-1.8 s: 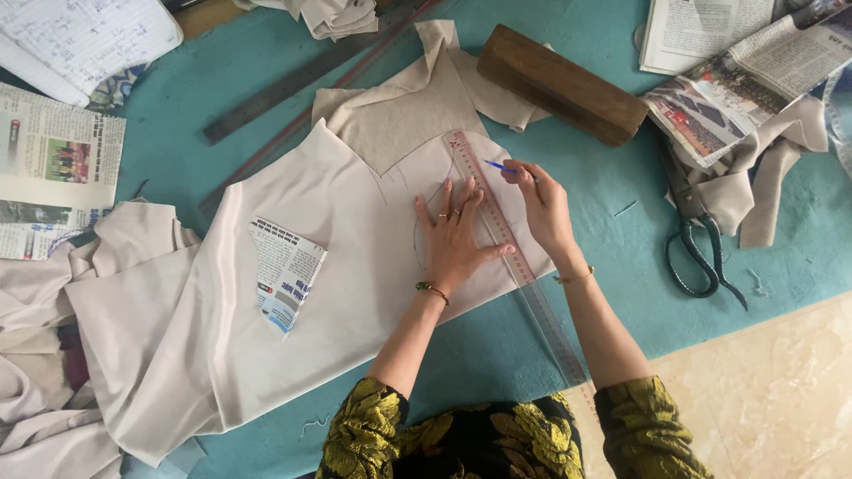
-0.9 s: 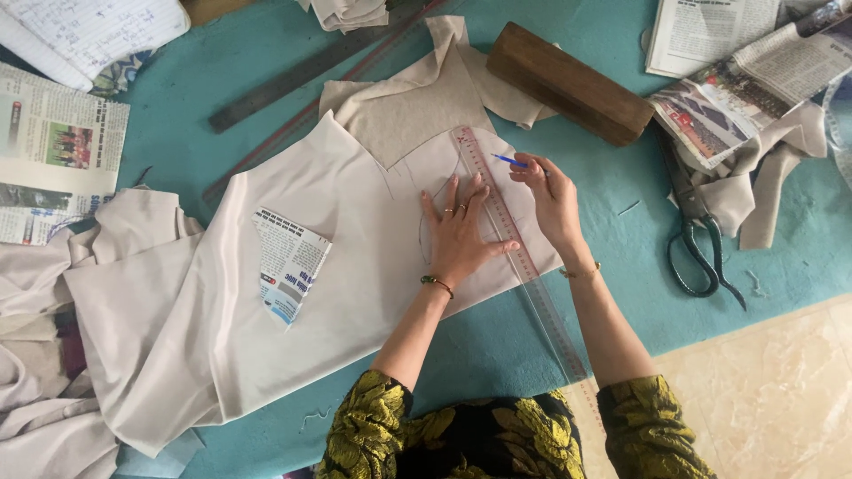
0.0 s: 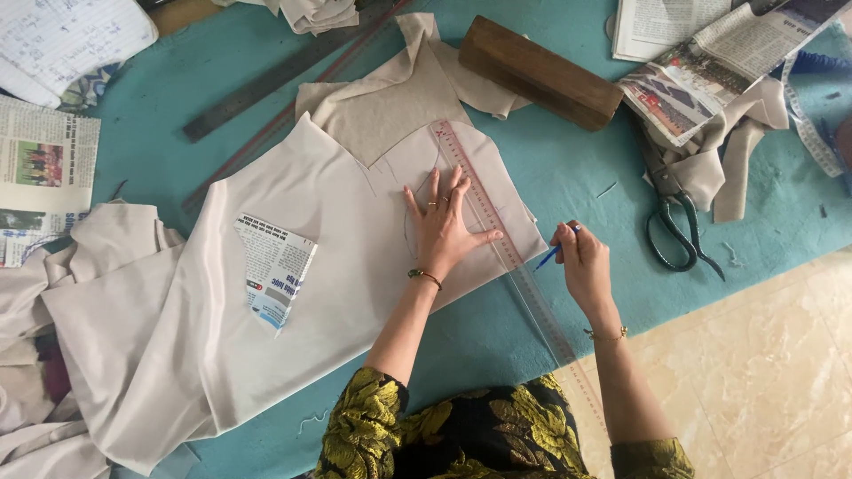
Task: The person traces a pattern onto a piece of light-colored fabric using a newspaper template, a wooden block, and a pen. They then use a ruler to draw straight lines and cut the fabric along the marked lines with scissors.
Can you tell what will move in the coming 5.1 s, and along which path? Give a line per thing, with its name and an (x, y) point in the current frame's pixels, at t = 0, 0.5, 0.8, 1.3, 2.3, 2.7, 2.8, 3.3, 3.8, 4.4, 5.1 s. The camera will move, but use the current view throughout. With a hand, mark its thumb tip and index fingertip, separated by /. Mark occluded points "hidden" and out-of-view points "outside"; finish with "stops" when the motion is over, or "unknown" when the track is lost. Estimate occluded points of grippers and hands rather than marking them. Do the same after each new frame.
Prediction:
clear plastic ruler with red markings: (524, 278) (524, 276) (522, 275) (521, 275) (519, 274) (517, 266) (517, 264) (513, 263) (515, 267) (505, 279) (380, 268)
blue pen: (554, 250) (550, 249) (545, 247) (543, 245) (537, 244) (525, 235) (520, 229) (464, 108) hidden hidden hidden
left hand: (499, 237)/(467, 180) (500, 237)/(467, 179) (500, 237)/(467, 179) (503, 236)/(466, 181) (501, 237)/(465, 181) (502, 233)/(465, 180) (499, 235)/(465, 178) (497, 234)/(465, 175) (496, 235)/(464, 178) (484, 243)/(442, 194) (373, 265)/(381, 278)
right hand: (564, 225)/(553, 246) (552, 222)/(549, 246) (544, 220)/(545, 242) (542, 220)/(543, 242) (531, 220)/(533, 239) (516, 214)/(521, 230) (509, 206)/(518, 223) (463, 92)/(465, 109) (552, 262)/(551, 268) (569, 378)/(570, 378) (477, 355)/(467, 337)

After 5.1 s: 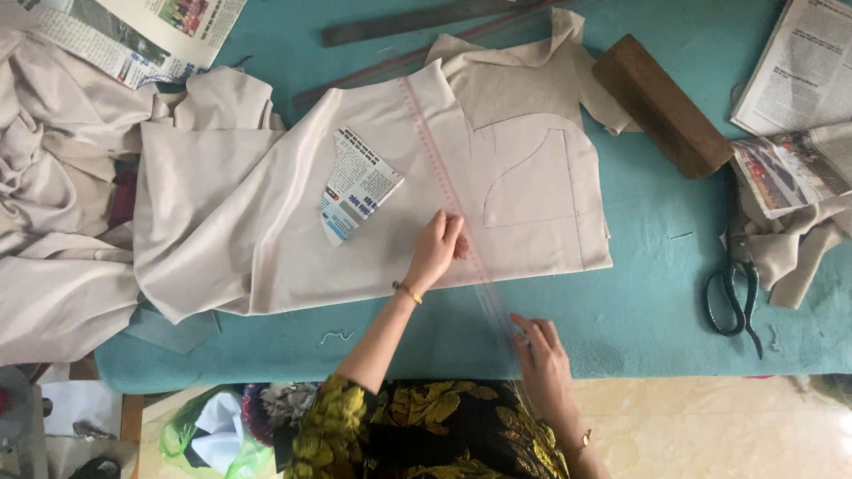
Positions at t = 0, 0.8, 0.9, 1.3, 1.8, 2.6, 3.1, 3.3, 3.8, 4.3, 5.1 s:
clear plastic ruler with red markings: (461, 224) (480, 229) (481, 230) (480, 230) (481, 228) (481, 227) (479, 227) (480, 228) (481, 230) (480, 230) (470, 222)
left hand: (460, 218)/(459, 233) (484, 208)/(471, 210) (484, 207)/(471, 210) (484, 209)/(471, 210) (486, 208)/(472, 210) (482, 219)/(473, 219) (482, 219)/(474, 219) (483, 219)/(474, 218) (481, 217)/(472, 218) (483, 217)/(474, 218) (471, 208)/(465, 214)
right hand: (519, 337)/(514, 318) (525, 241)/(510, 233) (524, 241)/(510, 233) (522, 239)/(508, 231) (517, 241)/(505, 232) (515, 239)/(504, 229) (514, 236)/(503, 227) (514, 237)/(502, 228) (515, 237)/(502, 228) (513, 256)/(501, 250) (501, 363)/(518, 325)

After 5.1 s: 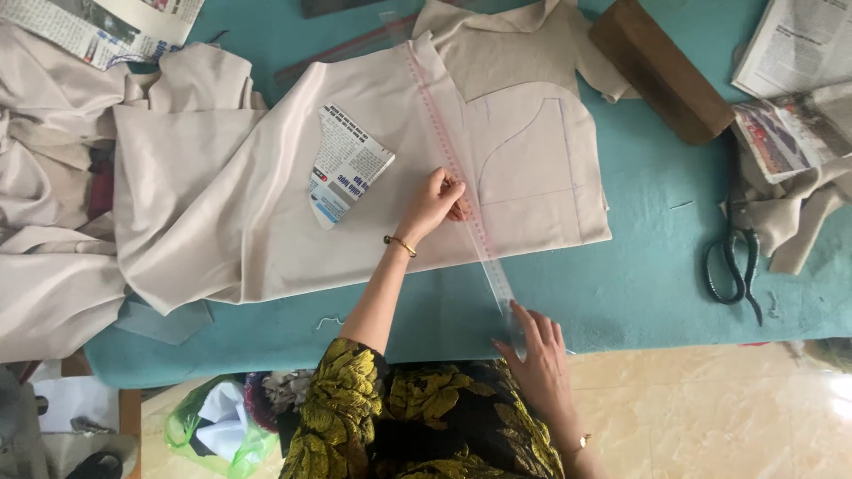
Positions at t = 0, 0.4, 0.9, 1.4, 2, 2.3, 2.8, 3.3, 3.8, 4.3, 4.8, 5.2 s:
clear plastic ruler with red markings: (462, 200) (540, 258) (543, 265) (606, 339) (601, 339) (600, 341) (599, 340) (599, 340) (598, 336) (659, 226) stops
blue pen: hidden hidden hidden hidden hidden hidden hidden hidden hidden hidden (694, 244) (617, 216)
newspaper template piece: (346, 164) (346, 164) (346, 164) (346, 164) (346, 164) (346, 164) (346, 164) (346, 164) (346, 164) (344, 160) (598, 257) (577, 246)
left hand: (462, 185)/(456, 191) (463, 193)/(462, 193) (534, 229)/(541, 231) (589, 281)/(587, 271) (584, 281)/(580, 234) (585, 281)/(580, 233) (585, 279)/(581, 234) (584, 281)/(579, 234) (574, 270)/(569, 230) (374, 185)/(367, 156) (545, 248)/(581, 255) (552, 251)/(559, 250)
right hand: (499, 341)/(514, 303) (554, 322)/(571, 296) (614, 394)/(639, 358) (609, 401)/(629, 363) (599, 400)/(615, 363) (600, 401)/(614, 364) (599, 402)/(613, 366) (600, 402)/(615, 366) (602, 399)/(622, 364) (666, 289)/(685, 255) (759, 248)/(700, 223) (601, 205)/(601, 210)

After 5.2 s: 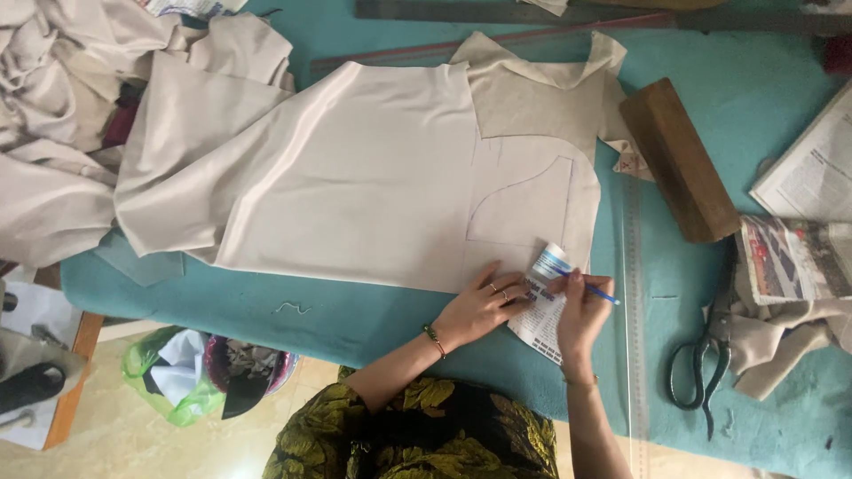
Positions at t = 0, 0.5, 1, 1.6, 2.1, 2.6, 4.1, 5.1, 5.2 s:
blue pen: (590, 289) (579, 298) (579, 301) (583, 302) (574, 303) (577, 298) outside (837, 429) (837, 429)
newspaper template piece: (546, 306) (548, 300) (546, 301) (545, 301) (544, 302) (544, 302) (822, 389) (813, 402) (813, 402)
left hand: (519, 304)/(526, 304) (506, 314)/(531, 300) (506, 312)/(532, 299) (504, 315)/(531, 300) (504, 314)/(530, 300) (504, 315)/(529, 300) (532, 309)/(537, 282) (522, 335)/(522, 300) (520, 342)/(523, 312)
right hand: (577, 274)/(576, 279) (572, 283)/(569, 288) (576, 287)/(571, 290) (578, 286)/(574, 292) (569, 284)/(564, 287) (568, 283)/(563, 286) outside (694, 403)/(722, 380) (693, 399)/(723, 375)

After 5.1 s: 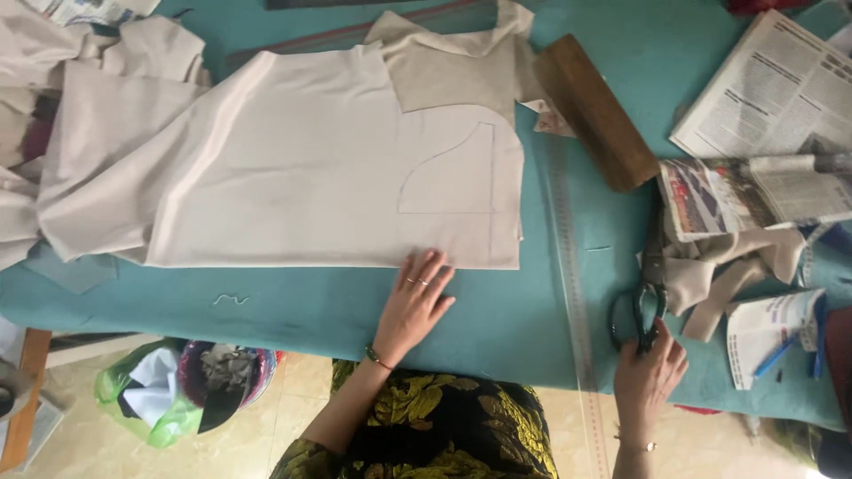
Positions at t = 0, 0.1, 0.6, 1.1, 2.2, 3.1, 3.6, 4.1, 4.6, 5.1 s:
black tailor scissors: (647, 290) (645, 286) (653, 317) (530, 368) (398, 348) (387, 337) (384, 318) (385, 301) (384, 289) (370, 273)
left hand: (457, 297)/(453, 263) (457, 305)/(455, 274) (392, 305)/(399, 290) (346, 284)/(360, 274) (369, 302)/(368, 266) (363, 302)/(365, 257) (357, 300)/(360, 257) (350, 294)/(353, 254) (328, 277)/(328, 229) (292, 229)/(305, 188)
right hand: (635, 346)/(658, 319) (633, 342)/(658, 314) (625, 381)/(655, 359) (512, 416)/(524, 364) (380, 364)/(386, 345) (376, 344)/(366, 336) (374, 323)/(361, 323) (372, 301)/(359, 309) (374, 286)/(361, 297) (360, 265)/(345, 279)

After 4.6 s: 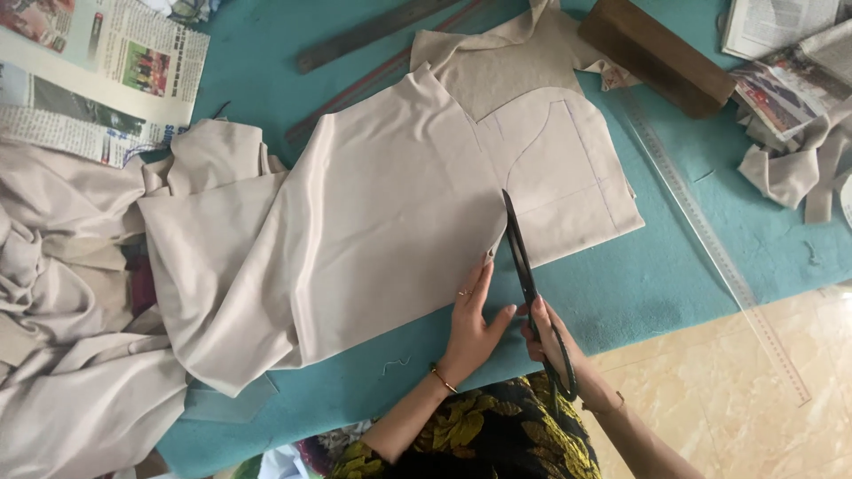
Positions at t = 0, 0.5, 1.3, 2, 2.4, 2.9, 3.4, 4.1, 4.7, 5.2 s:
black tailor scissors: (531, 295) (514, 285) (485, 255) (465, 230) (466, 209) (481, 197) (500, 195) (529, 192) (543, 185) (567, 220)
light cream satin fabric: (399, 226) (392, 227) (377, 215) (365, 209) stops
left hand: (514, 305)/(493, 260) (471, 275)/(455, 231) (406, 227)/(412, 208) (382, 201)/(401, 188) (370, 192)/(397, 184) (367, 195)/(394, 186) (365, 195)/(393, 186) (366, 197)/(394, 188) (365, 197)/(394, 187) (368, 203)/(390, 189)
right hand: (537, 296)/(518, 311) (520, 282)/(498, 301) (490, 251)/(466, 270) (476, 223)/(446, 237) (478, 196)/(445, 211) (495, 184)/(460, 200) (511, 181)/(479, 200) (537, 173)/(510, 202) (549, 162)/(526, 197) (582, 193)/(550, 231)

